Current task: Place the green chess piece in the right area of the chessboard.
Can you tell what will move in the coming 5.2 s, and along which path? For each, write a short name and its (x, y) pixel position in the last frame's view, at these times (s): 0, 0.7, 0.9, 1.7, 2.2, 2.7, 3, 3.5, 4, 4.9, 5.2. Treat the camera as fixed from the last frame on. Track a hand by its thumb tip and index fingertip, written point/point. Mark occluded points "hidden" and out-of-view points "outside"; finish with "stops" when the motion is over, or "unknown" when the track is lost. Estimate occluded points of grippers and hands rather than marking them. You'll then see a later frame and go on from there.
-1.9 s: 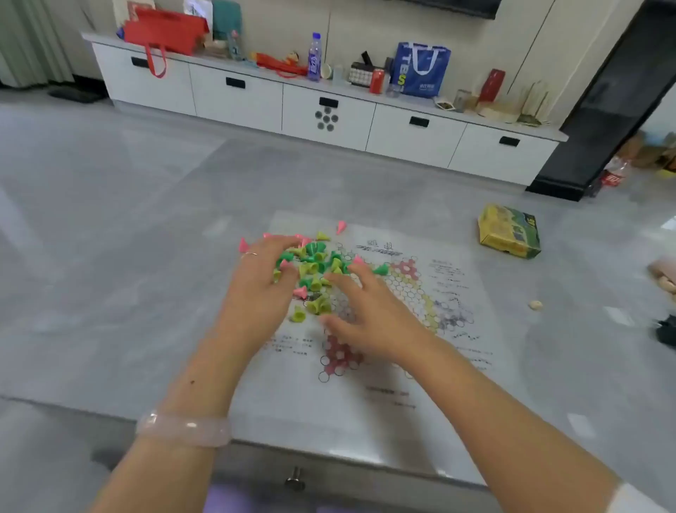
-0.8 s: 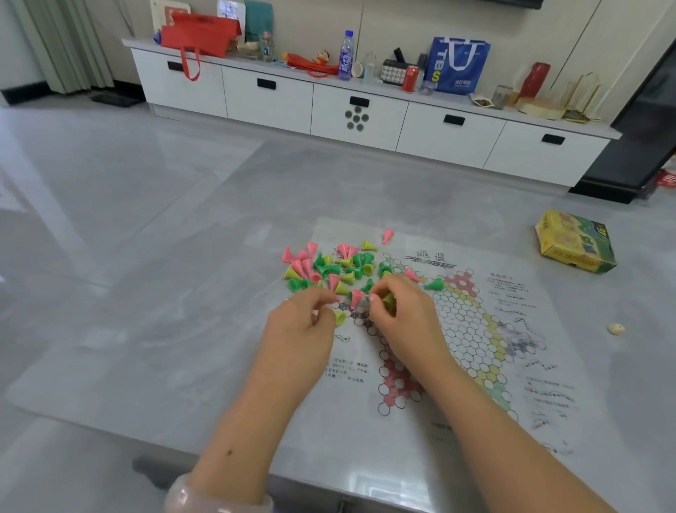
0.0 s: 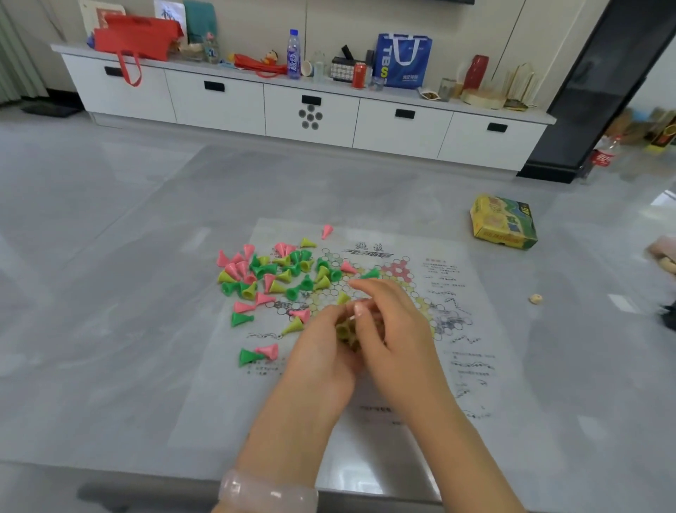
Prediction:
light green cone piece: hidden (377, 317) (378, 318) (405, 317) (481, 309) (441, 291) (467, 289) (463, 337) (477, 333) (474, 318) (471, 320)
light green cone piece: hidden hidden hidden hidden hidden hidden hidden hidden hidden (334, 304) (360, 310)
handful of light green cone pieces: (348, 329) (368, 328) (366, 334) (398, 336) (359, 330) (316, 325) (289, 321) (299, 334) (320, 337) (319, 335) (342, 340)
left hand: (357, 306)/(380, 300) (376, 306)/(393, 300) (379, 303)/(397, 299) (400, 302)/(423, 313) (403, 333)/(376, 309) (340, 322)/(358, 320) (290, 313)/(301, 302) (300, 321)/(317, 305) (332, 314)/(345, 306) (336, 298)/(341, 299) (362, 304)/(366, 306)
right hand: (358, 302)/(342, 278) (387, 313)/(383, 316) (383, 317)/(378, 312) (408, 315)/(402, 306) (489, 308)/(485, 304) (450, 289)/(436, 288) (479, 287)/(463, 282) (471, 331)/(461, 330) (486, 331)/(478, 329) (482, 314)/(475, 312) (477, 313)/(471, 307)

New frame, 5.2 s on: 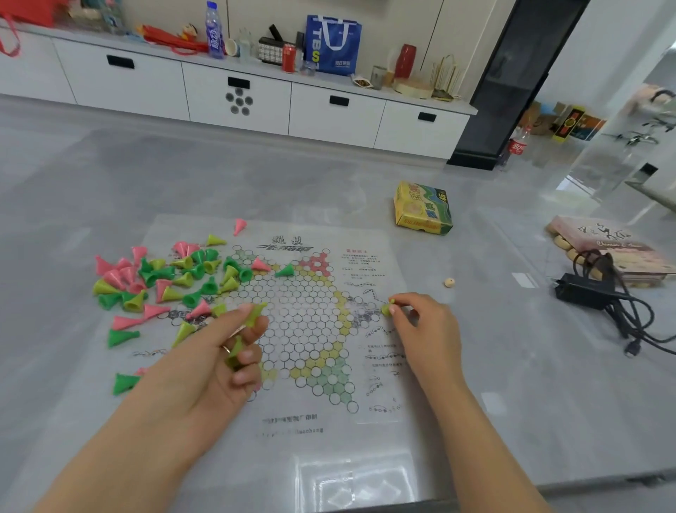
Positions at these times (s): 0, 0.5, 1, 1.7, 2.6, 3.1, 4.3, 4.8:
light green cone piece: (255, 314) (272, 314) (268, 308) (298, 304) (381, 314) stops
light green cone piece: hidden hidden hidden hidden hidden hidden (258, 318) (303, 300)
handful of light green cone pieces: (235, 350) (247, 353) (244, 351) hidden hidden hidden (266, 340) (233, 321)
left hand: (257, 307)/(261, 309) (273, 313)/(275, 310) (270, 307)/(277, 311) (269, 299)/(280, 308) (223, 313)/(223, 290) (227, 314)/(224, 310) (271, 318)/(287, 320) (266, 303)/(267, 290)
right hand: (393, 302)/(388, 297) (392, 302)/(387, 297) (371, 275)/(365, 256) (301, 290)/(293, 294) (388, 301)/(380, 304) (383, 301)/(376, 304) (278, 319)/(254, 286) (305, 302)/(291, 293)

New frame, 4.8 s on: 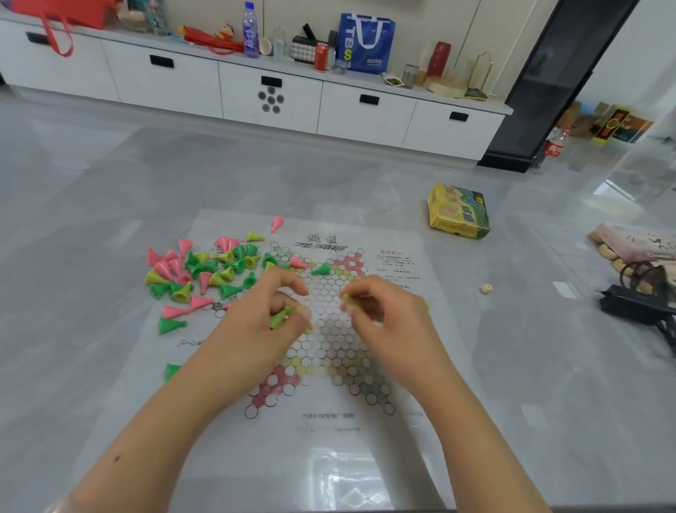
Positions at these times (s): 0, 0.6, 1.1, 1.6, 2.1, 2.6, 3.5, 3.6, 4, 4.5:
light green cone piece: (350, 300) (420, 282) (407, 295) (404, 303) stops
light green cone piece: hidden hidden hidden hidden (289, 315) (273, 305) (346, 315) (348, 318) (353, 317) (365, 314)
left hand: (312, 301)/(313, 289) (307, 302)/(295, 308) (314, 303)/(301, 308) (316, 300)/(305, 305) (309, 301)/(297, 302) (274, 279)/(280, 301) (234, 258)/(235, 243) (240, 271)/(236, 247) (223, 255)/(223, 251) (233, 209)/(228, 218)
right hand: (346, 303)/(333, 292) (424, 278)/(417, 274) (412, 287)/(406, 287) (408, 292)/(404, 296) (413, 287)/(405, 284) (273, 322)/(269, 313) (351, 310)/(345, 315) (354, 311)/(346, 314) (359, 313)/(353, 315) (371, 305)/(365, 310)

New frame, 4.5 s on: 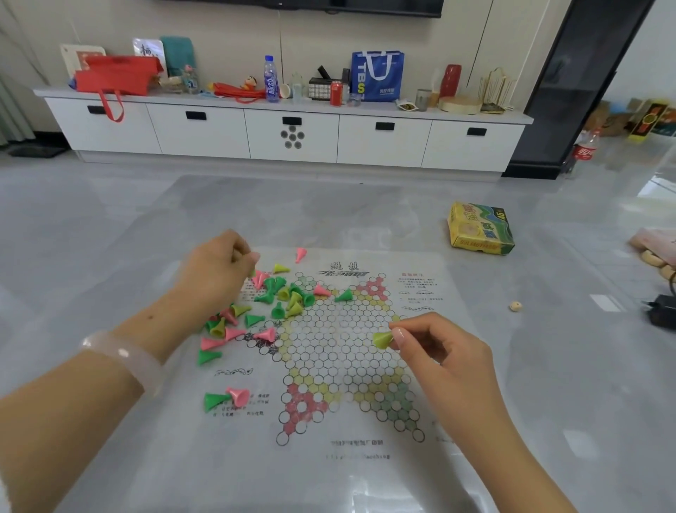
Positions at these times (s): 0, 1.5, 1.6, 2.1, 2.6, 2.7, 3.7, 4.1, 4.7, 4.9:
light green cone piece: (382, 340) (418, 321) stops
light green cone piece: hidden hidden hidden hidden hidden hidden hidden (347, 320) (418, 305) (424, 307)
handful of light green cone pieces: hidden (298, 339) (297, 340) (297, 341) (297, 343) (297, 343) (314, 370) (314, 369) hidden hidden
left hand: (259, 246)/(254, 255) (293, 312)/(303, 334) (293, 314)/(304, 333) (292, 311)/(306, 329) (291, 311)/(306, 333) (292, 312)/(306, 332) (319, 316)/(325, 364) (322, 320)/(327, 351) (316, 294)/(286, 274) (320, 300)/(285, 280)
right hand: (389, 330)/(382, 335) (426, 304)/(421, 307) (425, 306)/(421, 308) (424, 305)/(421, 311) (422, 306)/(421, 310) (421, 307)/(421, 308) (316, 344)/(311, 348) (358, 313)/(353, 318) (433, 300)/(427, 307) (436, 304)/(432, 309)

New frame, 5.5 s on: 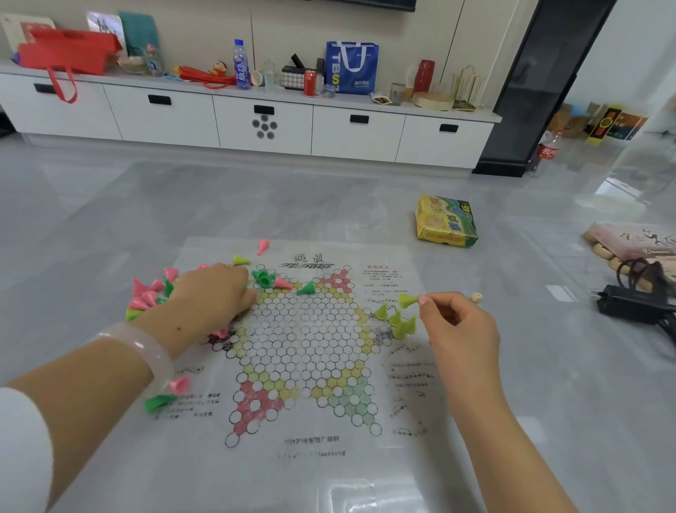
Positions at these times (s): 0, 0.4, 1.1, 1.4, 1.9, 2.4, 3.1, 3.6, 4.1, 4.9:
light green cone piece: (407, 300) (395, 305) (375, 310) (378, 308) (382, 310) (382, 325) (383, 327) hidden hidden (383, 326)
light green cone piece: hidden hidden hidden hidden hidden hidden hidden (262, 323) (291, 333) (389, 329)
handful of light green cone pieces: hidden hidden (185, 313) (192, 325) (197, 332) (238, 339) (230, 338) (240, 341) (269, 343) (258, 366)
left hand: (257, 279)/(238, 287) (213, 236)/(220, 273) (199, 296)/(193, 330) (189, 296)/(196, 326) (212, 306)/(214, 319) (236, 320)/(254, 333) (240, 318)/(255, 328) (242, 318)/(263, 311) (264, 319)/(287, 296) (261, 325)/(283, 337)
right hand: (422, 298)/(416, 302) (410, 300)/(403, 302) (393, 304)/(384, 307) (396, 303)/(387, 305) (396, 301)/(389, 305) (393, 302)/(388, 310) (393, 305)/(390, 314) (337, 289)/(325, 292) (292, 316)/(284, 323) (390, 315)/(386, 320)

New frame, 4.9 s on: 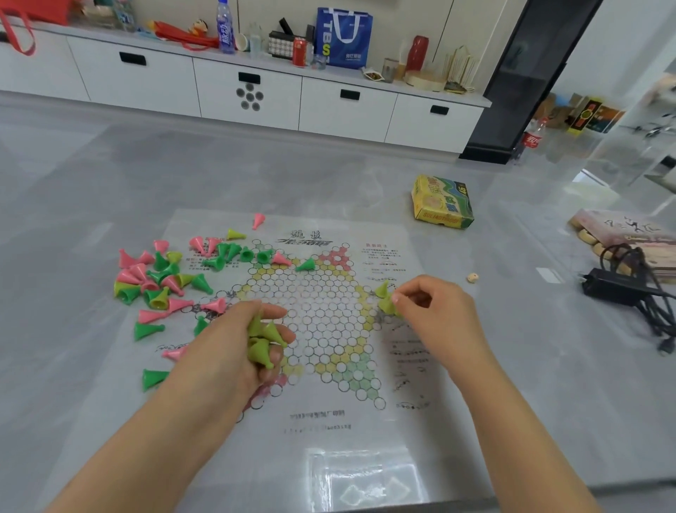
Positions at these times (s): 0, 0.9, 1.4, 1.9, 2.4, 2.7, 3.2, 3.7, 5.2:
light green cone piece: hidden hidden (293, 312) (379, 253) (367, 281) (367, 286) stops
light green cone piece: hidden hidden hidden hidden (271, 316) (266, 315) (272, 314) (281, 302) (369, 298)
handful of light green cone pieces: (263, 342) (275, 342) (278, 339) (278, 353) (261, 357) (257, 359) (259, 357) (265, 347) (263, 347)
left hand: (265, 300)/(289, 313) (274, 305)/(299, 310) (293, 291)/(305, 336) (285, 320)/(310, 312) (272, 315)/(294, 309) (268, 315)/(289, 309) (271, 312)/(289, 306) (273, 281)/(299, 308) (267, 326)/(284, 301)
right hand: (394, 292)/(390, 298) (401, 293)/(394, 299) (297, 309)/(287, 308) (392, 250)/(387, 250) (373, 267)/(370, 275) (373, 271)/(369, 279) (375, 266)/(371, 261) (286, 296)/(277, 303) (377, 277)/(376, 282)

